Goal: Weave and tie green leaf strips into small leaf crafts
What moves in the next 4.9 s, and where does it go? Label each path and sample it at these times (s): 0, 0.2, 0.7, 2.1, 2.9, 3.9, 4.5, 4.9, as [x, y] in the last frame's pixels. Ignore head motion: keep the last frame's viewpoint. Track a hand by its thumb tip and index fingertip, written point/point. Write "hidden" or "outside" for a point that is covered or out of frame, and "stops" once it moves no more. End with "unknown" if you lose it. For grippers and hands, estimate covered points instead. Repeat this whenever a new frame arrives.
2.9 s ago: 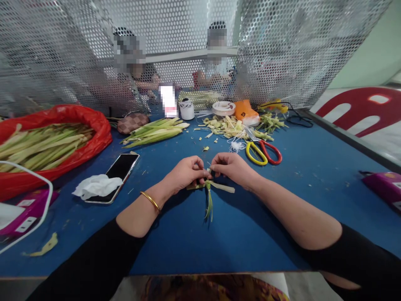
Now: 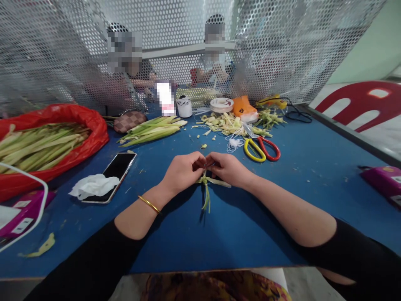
woven green leaf craft: [205, 181] [208, 180] [207, 177] [209, 176] [207, 176] [209, 168] [194, 158] [191, 159]
scissors with red and yellow handles: [258, 145] [258, 145] [258, 145] [258, 145] [258, 145] [258, 145] [248, 133] [252, 143]
crumpled white tissue: [94, 186] [94, 186] [94, 186] [94, 186] hidden [193, 121] stops
left hand: [203, 170]/[207, 167] [203, 169]/[208, 166] [201, 166]/[204, 163] [192, 156]/[192, 152] unknown
right hand: [211, 169]/[204, 169] [211, 169]/[205, 170] [214, 168]/[210, 172] [218, 169]/[216, 174] [218, 168]/[215, 173] [212, 159]/[214, 163] [238, 147]/[240, 148] [256, 152]/[259, 145]

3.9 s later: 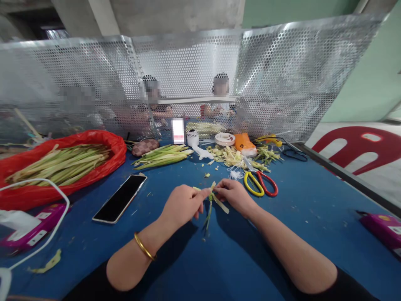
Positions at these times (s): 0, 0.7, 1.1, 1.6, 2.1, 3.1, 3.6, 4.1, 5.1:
woven green leaf craft: [211, 197] [198, 187] [196, 188] [190, 185] [188, 187] [190, 185] [187, 183] [186, 181] [179, 178]
scissors with red and yellow handles: [257, 179] [247, 168] [252, 176] [262, 164] [243, 172] [243, 181] [220, 199] [222, 200] [213, 206]
left hand: [209, 187]/[200, 212] [202, 185]/[201, 190] [199, 185]/[201, 190] [192, 182]/[194, 183] [193, 182]/[193, 187] [195, 180]/[196, 183] [190, 181]/[192, 179] [189, 181]/[192, 179] [183, 174]/[181, 176]
right hand: [214, 189]/[216, 192] [239, 180]/[240, 180] [256, 185]/[259, 179] [254, 168]/[256, 168] [239, 181]/[247, 167] [229, 183]/[231, 172] [216, 193]/[208, 200] [216, 192]/[208, 201] [202, 210]/[206, 203]

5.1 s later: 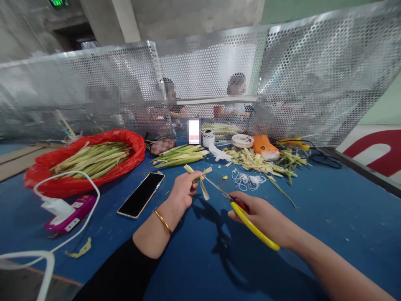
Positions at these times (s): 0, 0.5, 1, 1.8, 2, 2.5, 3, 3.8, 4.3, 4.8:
woven green leaf craft: [200, 177] [207, 181] [206, 182] [204, 173] [202, 173] [202, 179] [203, 181] [219, 198] [223, 204] [224, 201]
scissors with red and yellow handles: [238, 209] [239, 206] [237, 205] [250, 195] [250, 197] [252, 204] [250, 206] [253, 184] [245, 193] [280, 163]
left hand: [204, 174]/[201, 176] [208, 178]/[209, 180] [209, 179]/[208, 181] [209, 172]/[208, 167] [208, 172]/[208, 165] [206, 176]/[212, 172] [208, 178]/[215, 177] [230, 201]/[237, 200] [232, 207]/[236, 206] [229, 207]/[242, 204]
right hand: [226, 212]/[228, 206] [227, 207]/[226, 204] [227, 207]/[230, 211] [243, 201]/[244, 205] [245, 204]/[243, 209] [249, 215]/[239, 212] [244, 215]/[236, 213] [238, 193]/[240, 173] [235, 200]/[237, 179] [272, 171]/[280, 159]

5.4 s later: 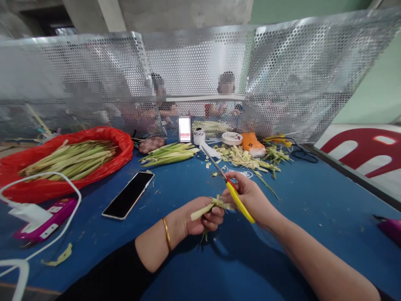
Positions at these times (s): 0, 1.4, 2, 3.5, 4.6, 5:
woven green leaf craft: [215, 203] [224, 196] [225, 195] [182, 173] [190, 175] [190, 175]
scissors with red and yellow handles: [231, 188] [237, 189] [236, 188] [235, 197] [230, 199] [231, 198]
left hand: [224, 206]/[223, 205] [230, 201]/[223, 204] [227, 196]/[223, 201] [186, 169]/[186, 169] [196, 174]/[194, 173] [196, 173]/[195, 172]
right hand: [220, 196]/[224, 178] [223, 195]/[229, 184] [224, 193]/[229, 183] [227, 204]/[224, 182] [222, 204]/[219, 188] [221, 202]/[219, 192]

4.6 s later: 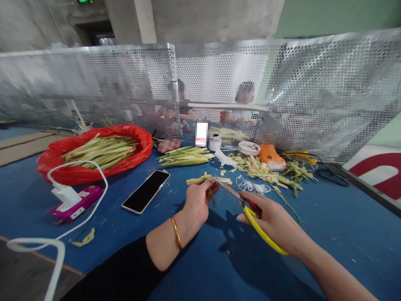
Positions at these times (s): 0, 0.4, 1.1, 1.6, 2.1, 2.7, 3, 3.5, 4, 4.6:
woven green leaf craft: [208, 179] [208, 180] [207, 179] [219, 183] [223, 189] [224, 194] [224, 196] [213, 178] [224, 172] [221, 174]
scissors with red and yellow handles: [249, 210] [250, 210] [252, 210] [264, 204] [263, 209] [262, 212] [262, 211] [251, 212] [259, 220] [259, 220]
left hand: [213, 179]/[212, 178] [214, 178]/[213, 177] [214, 178]/[214, 177] [222, 178]/[227, 184] [228, 186]/[234, 192] [231, 189]/[232, 197] [230, 189]/[233, 199] [218, 183]/[221, 181] [223, 176]/[231, 182] [223, 176]/[229, 182]
right hand: [240, 214]/[236, 197] [239, 212]/[236, 201] [241, 211]/[238, 205] [249, 208]/[246, 189] [249, 216]/[242, 198] [247, 219]/[245, 215] [247, 215]/[245, 214] [249, 212]/[249, 201] [239, 192]/[234, 192] [217, 185]/[215, 193]

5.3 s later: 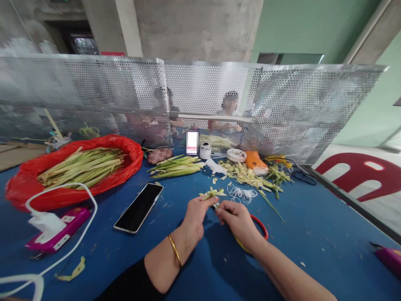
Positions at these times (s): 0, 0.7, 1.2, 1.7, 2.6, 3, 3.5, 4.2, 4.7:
woven green leaf craft: [212, 195] [216, 198] [217, 198] [277, 172] hidden hidden hidden hidden hidden
scissors with red and yellow handles: [252, 229] [252, 229] [252, 229] [252, 229] [252, 229] [252, 229] [249, 223] [280, 204] [271, 210]
bundle of white string: [242, 193] [242, 193] [242, 193] [242, 193] [259, 166] [292, 206] [306, 209] stops
left hand: [221, 198]/[218, 200] [221, 195]/[217, 198] [217, 188]/[217, 194] [223, 196]/[223, 199] [212, 193]/[213, 193] [214, 189]/[214, 188] [220, 173]/[221, 170] [230, 182]/[229, 179] [163, 179]/[159, 175]
right hand: [215, 209]/[221, 220] [217, 214]/[221, 222] [217, 210]/[220, 219] [277, 165]/[280, 163] [264, 161]/[262, 161] [302, 200]/[302, 197] [242, 227]/[236, 216] [267, 205]/[265, 196] [258, 211]/[256, 201]

